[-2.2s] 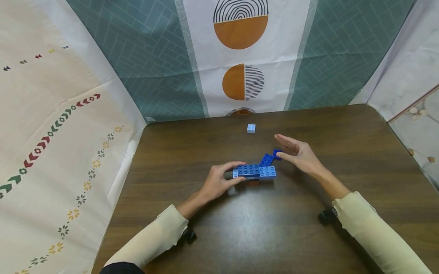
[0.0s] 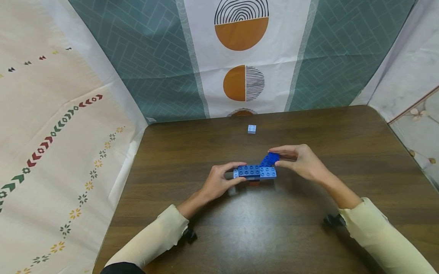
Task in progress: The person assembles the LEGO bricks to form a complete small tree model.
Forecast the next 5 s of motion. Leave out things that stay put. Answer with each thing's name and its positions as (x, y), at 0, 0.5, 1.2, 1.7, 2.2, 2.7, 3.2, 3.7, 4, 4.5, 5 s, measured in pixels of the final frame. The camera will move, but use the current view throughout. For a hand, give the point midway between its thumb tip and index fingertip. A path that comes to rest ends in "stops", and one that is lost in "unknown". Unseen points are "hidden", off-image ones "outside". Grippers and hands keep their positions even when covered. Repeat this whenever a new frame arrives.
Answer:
small dark blue square brick: (273, 158) (265, 169) stops
long dark blue rectangular brick: (265, 162) (265, 162) (265, 162) (265, 162) (265, 162) (265, 162) (265, 162) (265, 162) (265, 162) (266, 158) (252, 154)
left hand: (244, 172) (244, 172) (244, 172) (245, 172) (245, 172) (245, 172) (241, 159) (256, 158) (262, 160) (262, 160) (251, 153)
right hand: (271, 157) (264, 169) (262, 170) (259, 172) (259, 172) (256, 173) stops

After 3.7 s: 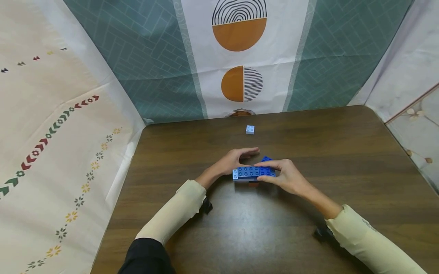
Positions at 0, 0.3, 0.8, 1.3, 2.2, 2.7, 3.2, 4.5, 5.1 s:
long dark blue rectangular brick: (266, 159) (266, 159) (265, 159) (251, 155) (250, 164) (253, 169) stops
left hand: (255, 159) (260, 161) (260, 161) (249, 154) (248, 161) (250, 167) (250, 166) (247, 170) (247, 170)

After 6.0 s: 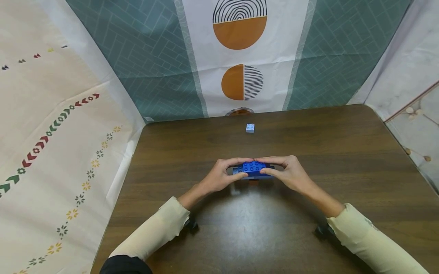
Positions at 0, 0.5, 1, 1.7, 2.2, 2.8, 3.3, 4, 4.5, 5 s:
small pale blue square brick: (250, 128) (250, 128) (250, 128) (250, 128) (250, 128) (250, 129) (249, 129) (250, 135) (255, 152) (254, 165)
right hand: (258, 166) (258, 167) (258, 165) (255, 127) (249, 126) (249, 128) (249, 128) (248, 135) (253, 153) (252, 166)

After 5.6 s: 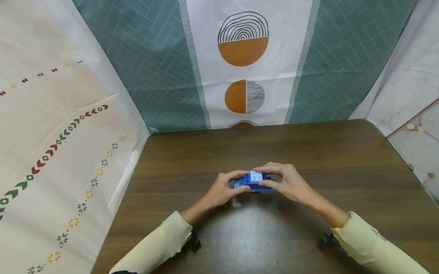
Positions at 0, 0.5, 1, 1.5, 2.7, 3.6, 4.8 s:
LEGO tree model with blue tiers and brown trunk: (255, 186) (255, 185) (255, 186) (255, 186) (255, 184) (255, 175) (251, 165)
small dark blue square brick: hidden hidden hidden hidden (268, 182) (265, 171) (260, 159)
long dark blue rectangular brick: (250, 180) (254, 180) (254, 181) (255, 181) (255, 181) (254, 166) (250, 156)
small pale blue square brick: (256, 177) (256, 176) (255, 176) (256, 176) (255, 176) (254, 160) (249, 151)
left hand: (249, 181) (249, 176) (251, 178) (250, 178) (235, 187) (235, 177) (234, 165)
right hand: (255, 178) (255, 178) (256, 178) (256, 178) (271, 185) (270, 173) (264, 162)

